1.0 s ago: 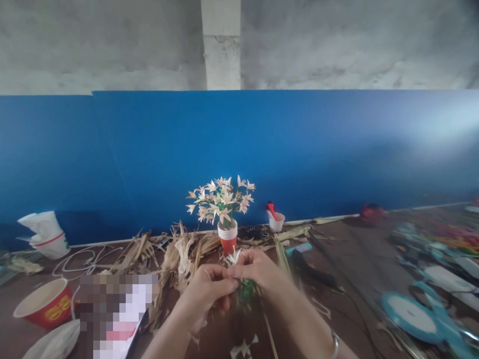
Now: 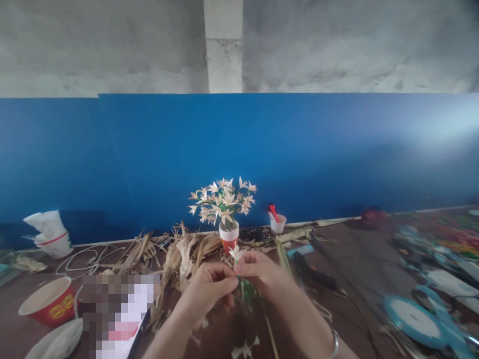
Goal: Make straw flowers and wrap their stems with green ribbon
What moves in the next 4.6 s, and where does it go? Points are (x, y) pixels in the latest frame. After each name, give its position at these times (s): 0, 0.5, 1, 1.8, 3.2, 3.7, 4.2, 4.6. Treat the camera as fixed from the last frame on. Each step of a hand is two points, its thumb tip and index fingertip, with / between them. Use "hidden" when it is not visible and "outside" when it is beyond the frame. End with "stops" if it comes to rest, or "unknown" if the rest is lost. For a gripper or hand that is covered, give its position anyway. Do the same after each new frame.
straw flower with stem: (236, 254) (235, 257) (218, 244) hidden hidden hidden hidden hidden
green ribbon: (245, 289) (245, 288) (237, 279) (238, 281) (247, 274) (240, 278) stops
black hot glue gun: (312, 273) (312, 273) (312, 273) (312, 273) (301, 265) (254, 268) (248, 272) (247, 271)
left hand: (241, 278)/(233, 286) (242, 279)/(234, 290) (231, 258)/(229, 267) (226, 272)/(238, 271) (229, 261)/(231, 264) (221, 258)/(225, 258) stops
right hand: (234, 271)/(239, 272) (233, 273)/(240, 273) (230, 262)/(228, 260) (249, 273)/(244, 279) (318, 277)/(308, 265) (253, 272)/(254, 274) (251, 279)/(251, 280) (251, 276)/(251, 279)

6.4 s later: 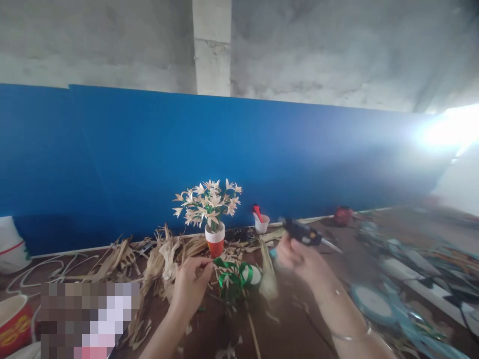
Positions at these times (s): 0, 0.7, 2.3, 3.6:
green ribbon: (234, 275) (227, 274) (231, 279) (229, 287)
left hand: (210, 264)/(213, 264) (214, 264)/(217, 265) (222, 272)/(233, 273) (214, 266)/(219, 260)

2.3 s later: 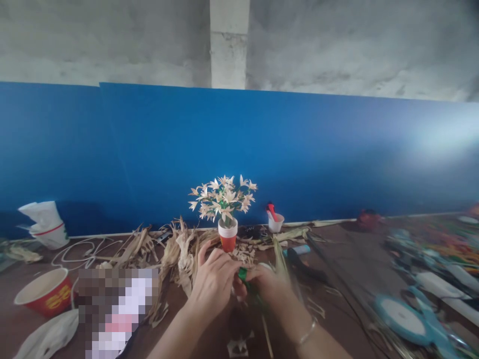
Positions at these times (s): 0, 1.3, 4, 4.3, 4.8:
scissors: hidden hidden (265, 255) (245, 257) (242, 256)
left hand: (234, 266)/(245, 268) (226, 260)/(231, 254) (217, 246)/(217, 254) stops
right hand: (238, 261)/(234, 254) (232, 256)/(234, 262) (271, 269)/(261, 257) (248, 271)/(241, 256) (255, 271)/(242, 255)

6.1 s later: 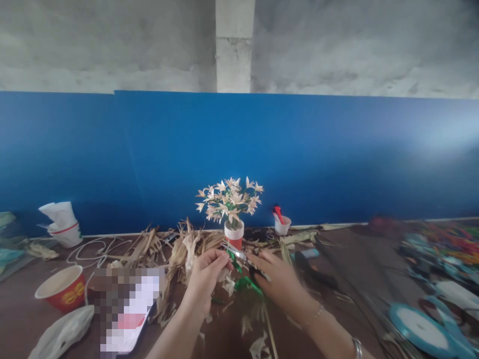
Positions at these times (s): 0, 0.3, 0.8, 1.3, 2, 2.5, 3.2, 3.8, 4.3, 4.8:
straw flower with stem: (228, 285) (228, 284) (229, 284) (229, 278) (229, 277) (229, 277) (228, 279) (230, 283) (229, 284) (226, 273)
green ribbon: (245, 283) (245, 283) (244, 277) (237, 260) (246, 274) (246, 276) (247, 278) (246, 282) (246, 283) (243, 277)
scissors: (248, 261) (247, 260) (254, 261) (250, 272) (250, 268) (250, 267) (256, 257) (248, 258) (248, 260) (252, 261)
left hand: (231, 253)/(229, 267) (230, 253)/(229, 267) (227, 250)/(228, 260) (223, 251)/(225, 254) (226, 255)/(228, 263) (227, 256)/(229, 264) (237, 257)/(235, 264) (239, 265)/(237, 268) (237, 266)/(236, 268) (223, 248)/(219, 255)
right hand: (260, 272)/(245, 256) (261, 272)/(246, 258) (259, 276)/(248, 257) (251, 287)/(241, 273) (258, 284)/(251, 280) (257, 280)/(252, 282) (242, 259)/(251, 242) (235, 261)/(244, 245) (235, 262)/(242, 247) (242, 268)/(242, 256)

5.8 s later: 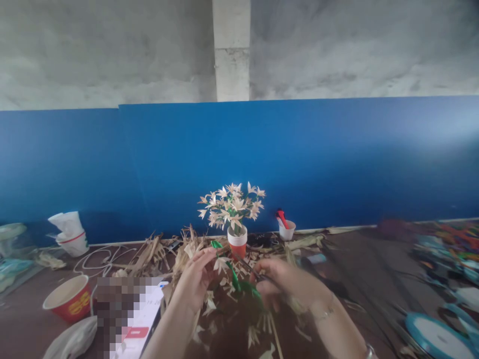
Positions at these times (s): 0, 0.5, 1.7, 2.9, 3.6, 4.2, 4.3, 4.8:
straw flower with stem: (222, 264) (221, 265) (232, 274) (232, 272) (232, 273) (231, 274) (232, 276) (233, 279)
scissors: (254, 273) (253, 273) (244, 280) stops
left hand: (216, 251)/(215, 249) (217, 249)/(215, 252) (228, 257)/(226, 260) (227, 258)/(223, 260) (228, 258)/(223, 261) (229, 259)/(223, 262) stops
right hand: (254, 290)/(253, 285) (258, 291)/(254, 286) (233, 290)/(232, 276) (234, 289)/(232, 285) (235, 289)/(232, 284) (238, 289)/(231, 280) stops

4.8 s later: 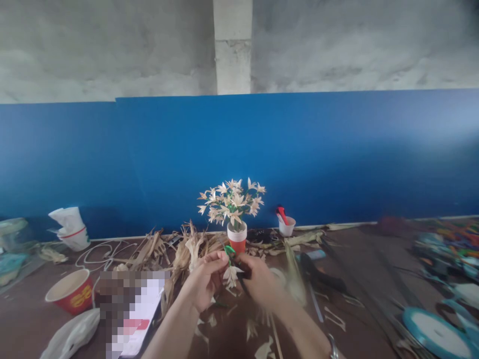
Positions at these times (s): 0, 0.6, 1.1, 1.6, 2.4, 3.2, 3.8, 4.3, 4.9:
straw flower with stem: (232, 274) (233, 276) (224, 272) (224, 266) hidden hidden hidden hidden hidden
green ribbon: hidden hidden (248, 289) (248, 289) (240, 284) (250, 288) (252, 286) stops
scissors: (242, 275) (242, 273) (265, 269) (267, 272) hidden hidden hidden hidden hidden
small straw petal piece: hidden hidden hidden hidden hidden hidden (223, 255) (229, 250) (244, 247)
left hand: (231, 257)/(225, 259) (231, 257)/(228, 260) (224, 256)/(224, 250) (220, 250)/(218, 253) (221, 267)/(222, 265) (229, 283)/(233, 285) (224, 256)/(222, 255) (223, 254)/(225, 251) (231, 269)/(234, 272)
right hand: (238, 281)/(231, 274) (238, 279)/(232, 270) (270, 279)/(267, 272) (277, 280)/(271, 260) (250, 279)/(248, 273) (265, 279)/(255, 279) (241, 265)/(241, 268) (249, 241)/(246, 249) (250, 251)/(255, 257)

